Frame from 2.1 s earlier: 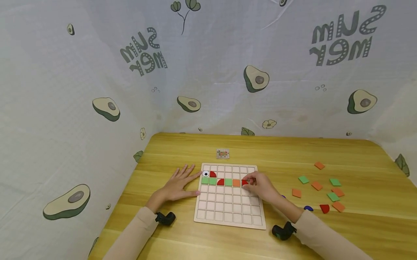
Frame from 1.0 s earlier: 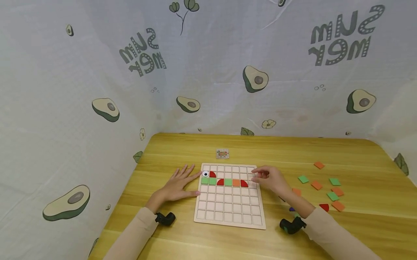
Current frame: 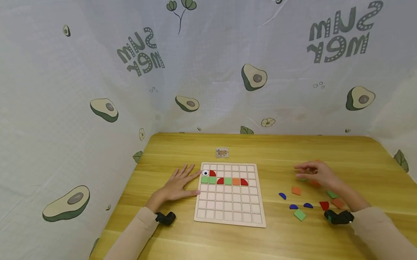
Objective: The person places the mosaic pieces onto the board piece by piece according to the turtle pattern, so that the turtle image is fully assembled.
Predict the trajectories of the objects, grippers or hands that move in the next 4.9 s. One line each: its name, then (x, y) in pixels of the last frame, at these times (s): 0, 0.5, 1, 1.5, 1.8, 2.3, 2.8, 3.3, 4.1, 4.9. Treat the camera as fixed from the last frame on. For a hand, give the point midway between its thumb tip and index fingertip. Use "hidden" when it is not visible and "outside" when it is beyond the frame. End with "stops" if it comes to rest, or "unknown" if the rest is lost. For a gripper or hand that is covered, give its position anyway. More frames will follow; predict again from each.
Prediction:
green square tile: (302, 178) (302, 177) (303, 176) (295, 173) (282, 173) (250, 177) (224, 181) (214, 186) stops
right hand: (306, 173) (312, 178) (312, 178) (304, 176) (290, 176) (258, 180) (231, 185) (220, 189) (218, 190) (241, 184)

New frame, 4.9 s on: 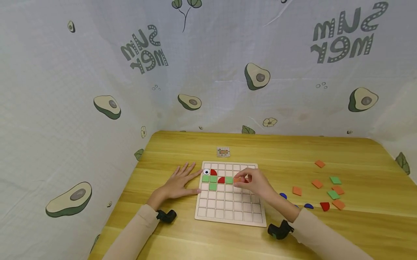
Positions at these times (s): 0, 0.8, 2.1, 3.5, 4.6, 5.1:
orange square tile: (297, 191) (297, 191) (296, 189) (228, 185) (222, 187) (221, 187)
right hand: (243, 183) (299, 187) (307, 192) (236, 187) (229, 189) (232, 185)

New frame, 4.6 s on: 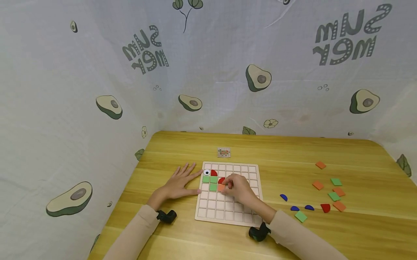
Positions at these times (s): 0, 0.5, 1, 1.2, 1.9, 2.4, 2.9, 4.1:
orange square tile: (318, 185) (318, 185) (318, 185) (318, 185) (318, 185) (318, 185) (318, 184) (286, 178)
right hand: (229, 190) (232, 186) (261, 174) (278, 172) (322, 180) (330, 186) (328, 188) (295, 181)

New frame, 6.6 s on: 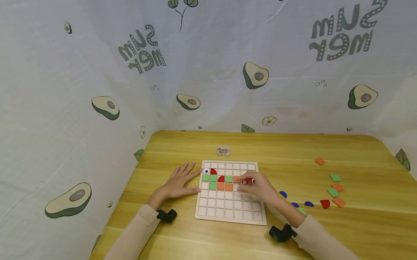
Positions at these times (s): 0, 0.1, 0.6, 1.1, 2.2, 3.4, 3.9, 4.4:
right hand: (245, 187) (251, 188) (286, 194) (308, 209) (310, 214) stops

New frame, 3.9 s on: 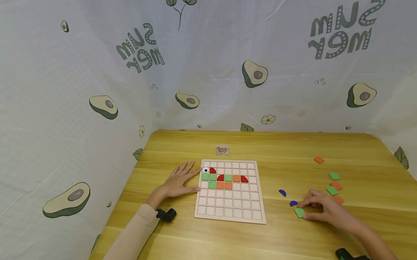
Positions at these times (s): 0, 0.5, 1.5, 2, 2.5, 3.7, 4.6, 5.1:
green square tile: (300, 212) (297, 208) (263, 188) (244, 186) (237, 186) stops
right hand: (310, 214) (307, 212) (272, 191) (253, 189) (246, 188) (254, 180) (313, 159) (326, 156)

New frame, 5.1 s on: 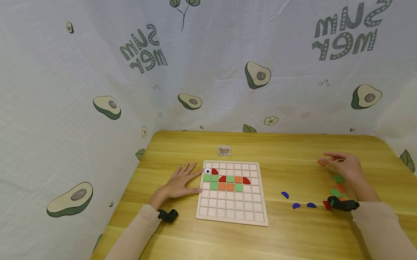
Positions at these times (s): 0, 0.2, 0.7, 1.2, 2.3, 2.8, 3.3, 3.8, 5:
orange square tile: (322, 162) (322, 162) (321, 161) (321, 161) (321, 161) (319, 160) (301, 158) (270, 171) (247, 187)
right hand: (329, 158) (331, 159) (330, 163) (330, 164) (331, 164) (330, 161) (311, 161) (279, 174) (255, 189)

